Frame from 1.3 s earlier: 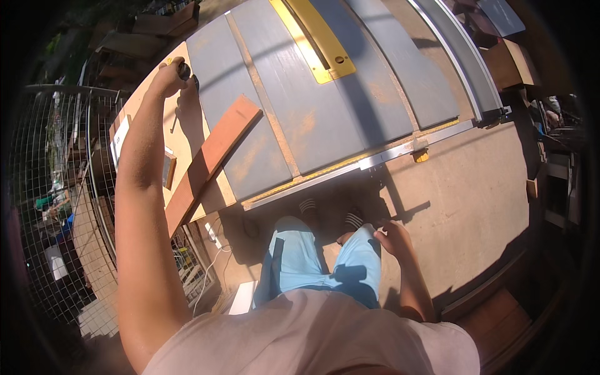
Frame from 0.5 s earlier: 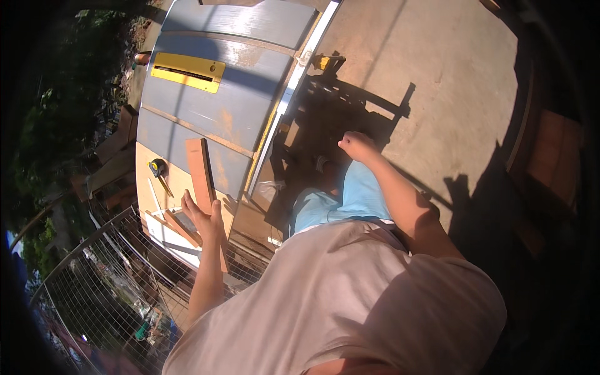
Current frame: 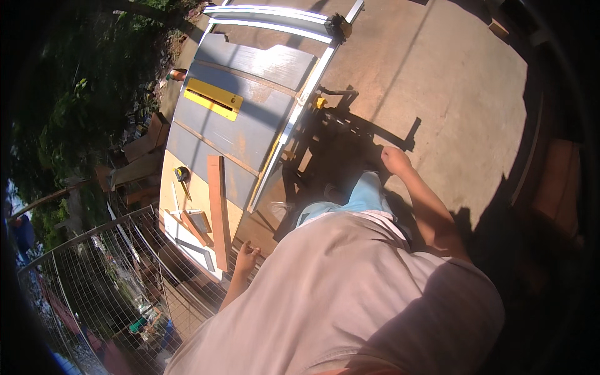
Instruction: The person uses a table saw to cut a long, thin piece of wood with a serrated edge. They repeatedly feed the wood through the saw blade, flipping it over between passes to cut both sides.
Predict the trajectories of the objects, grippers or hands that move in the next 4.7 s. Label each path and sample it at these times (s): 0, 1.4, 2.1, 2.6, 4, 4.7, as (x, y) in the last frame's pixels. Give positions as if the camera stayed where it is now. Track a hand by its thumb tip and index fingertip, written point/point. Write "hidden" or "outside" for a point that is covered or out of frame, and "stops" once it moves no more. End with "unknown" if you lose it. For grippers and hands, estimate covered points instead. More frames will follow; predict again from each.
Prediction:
long kerf-cut wooden strip: (218, 212) (218, 212) (218, 212) (222, 213) (425, 249) (403, 270)
left hand: (259, 249)/(249, 240) (339, 249)/(328, 251) (311, 239)/(300, 242) (242, 222)/(220, 216) (435, 239)/(433, 247) (423, 263)/(418, 265)
right hand: (382, 154)/(383, 155) (309, 92)/(313, 87) (383, 97)/(385, 98) (314, 139)/(316, 138) (305, 162)/(292, 155) (294, 164)/(279, 157)

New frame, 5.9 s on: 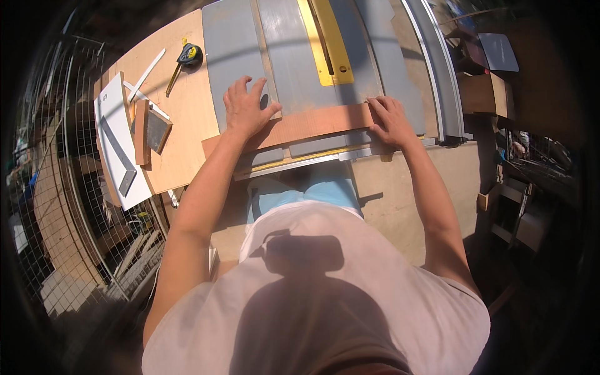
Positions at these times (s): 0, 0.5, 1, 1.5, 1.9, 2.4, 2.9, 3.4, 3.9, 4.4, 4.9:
long kerf-cut wooden strip: (298, 126) (299, 107) (290, 72) (295, 62) (297, 55) (299, 52) (299, 47) (300, 46) (302, 44) (301, 38) (301, 32)
black and yellow tape measure: (190, 56) (170, 62) (150, 73) stops
left hand: (276, 109)/(263, 80) (182, 68)/(177, 60) (234, 115)/(230, 83) (243, 106)/(238, 75) (243, 103)/(238, 72) (245, 99)/(239, 69) (246, 94)/(239, 64) (265, 84)/(260, 53) (262, 80)/(259, 52) (260, 71)/(258, 43) (259, 62)/(255, 36)
right hand: (372, 125)/(370, 98) (373, 103)/(372, 77) (355, 82)/(359, 61) (353, 77)/(351, 53) (352, 70)/(352, 47) (355, 68)/(354, 45) (352, 61)/(354, 41) (341, 64)/(344, 39) (344, 59)/(344, 36) (347, 54)/(341, 27) (345, 46)/(339, 20)

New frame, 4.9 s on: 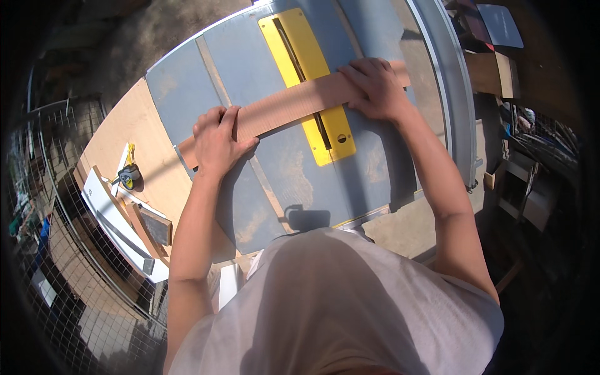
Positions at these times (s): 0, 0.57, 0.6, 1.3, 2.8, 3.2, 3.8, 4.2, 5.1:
long kerf-cut wooden strip: (296, 102) (292, 89) (291, 88) (275, 49) (315, 71) (304, 77) (319, 134) (315, 164) (311, 159)
left hand: (251, 142)/(235, 109) (247, 129)/(231, 96) (247, 129)/(231, 95) (229, 90)/(213, 59) (245, 110)/(234, 81) (229, 117)/(225, 90) (265, 174)/(252, 132) (276, 194)/(266, 163) (274, 195)/(267, 158)
right hand: (353, 103)/(342, 67) (348, 89)/(339, 53) (347, 88)/(339, 52) (328, 48)/(318, 17) (396, 68)/(384, 52) (386, 74)/(374, 60) (384, 136)/(381, 101) (368, 163)/(366, 133) (361, 155)/(362, 121)

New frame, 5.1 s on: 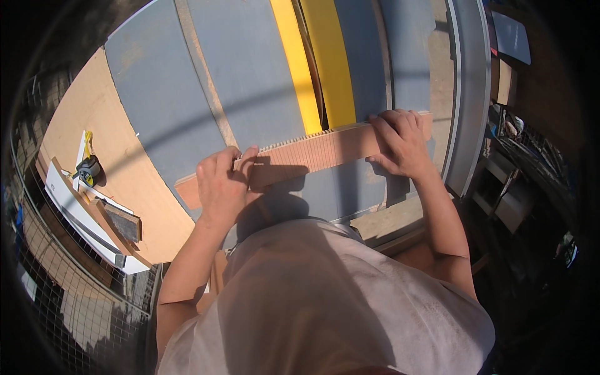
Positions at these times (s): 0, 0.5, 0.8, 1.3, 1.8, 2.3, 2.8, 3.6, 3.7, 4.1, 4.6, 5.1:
long kerf-cut wooden strip: (307, 155) (305, 142) (307, 134) (306, 124) (305, 120) (299, 95) (296, 65) (288, 21) (292, 10) (299, 24) (332, 106) (310, 164)
left hand: (258, 191)/(253, 150) (252, 179)/(246, 138) (249, 172)/(244, 129) (258, 166)/(238, 117) (259, 156)/(245, 111) (248, 134)/(235, 88) (242, 108)/(224, 62) (234, 64)/(215, 20) (233, 52)/(215, 10) (239, 48)/(230, 44) (268, 148)/(252, 114) (266, 192)/(256, 161)
right hand: (368, 158)/(374, 117) (366, 147)/(371, 105) (368, 141)/(373, 97) (369, 133)/(373, 87) (364, 126)/(366, 85) (362, 100)/(362, 61) (358, 68)/(356, 33) (348, 27)/outside (349, 18)/outside (372, 19)/(370, 6) (395, 105)/(387, 83) (364, 166)/(367, 136)

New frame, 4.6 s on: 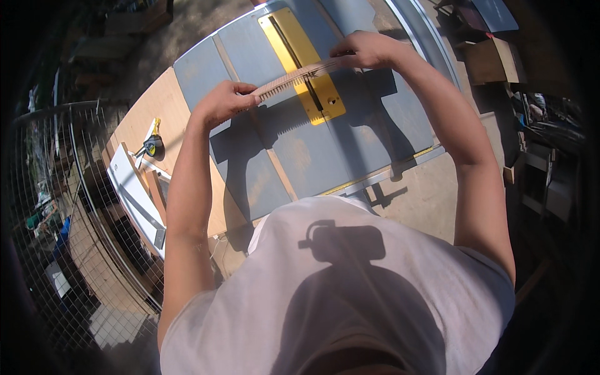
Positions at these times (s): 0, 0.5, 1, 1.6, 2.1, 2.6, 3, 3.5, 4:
long kerf-cut wooden strip: (298, 76) (303, 127) (299, 123) (293, 112) (292, 103) (290, 90) (285, 77) (277, 52) (266, 28)
left hand: (259, 101)/(256, 94) (275, 156)/(263, 127) (275, 154)/(264, 123) (268, 146)/(259, 110) (269, 134)/(256, 103) (262, 125)/(251, 93) (257, 111)/(245, 81) (249, 88)/(236, 60) (238, 59)/(227, 43)
right hand: (340, 62)/(338, 56) (351, 127)/(339, 97) (342, 119)/(338, 88) (334, 105)/(333, 77) (335, 100)/(333, 70) (339, 90)/(327, 59) (335, 75)/(321, 45) (320, 49)/(309, 24) (309, 21)/(302, 5)

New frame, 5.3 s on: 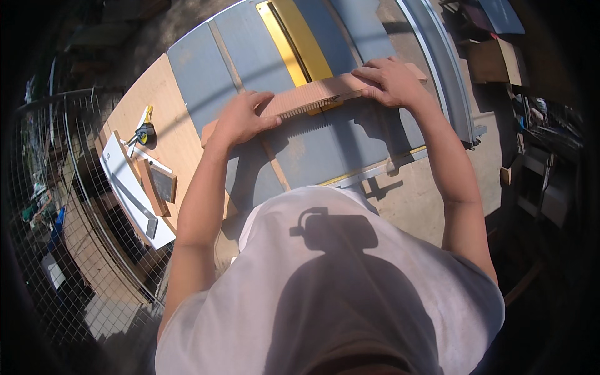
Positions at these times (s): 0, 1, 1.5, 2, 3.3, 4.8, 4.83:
long kerf-cut wooden strip: (312, 97) (300, 102) (303, 103) (301, 100) (296, 85) (278, 41) (278, 39)
left hand: (277, 121)/(270, 97) (279, 130)/(267, 99) (278, 134)/(269, 101) (275, 134)/(266, 99) (269, 119)/(258, 86) (254, 71)/(242, 46) (254, 70)/(242, 45)
right hand: (361, 93)/(357, 72) (342, 101)/(340, 70) (341, 100)/(341, 73) (339, 99)/(338, 70) (340, 85)/(333, 55) (323, 39)/(309, 14) (323, 38)/(308, 12)

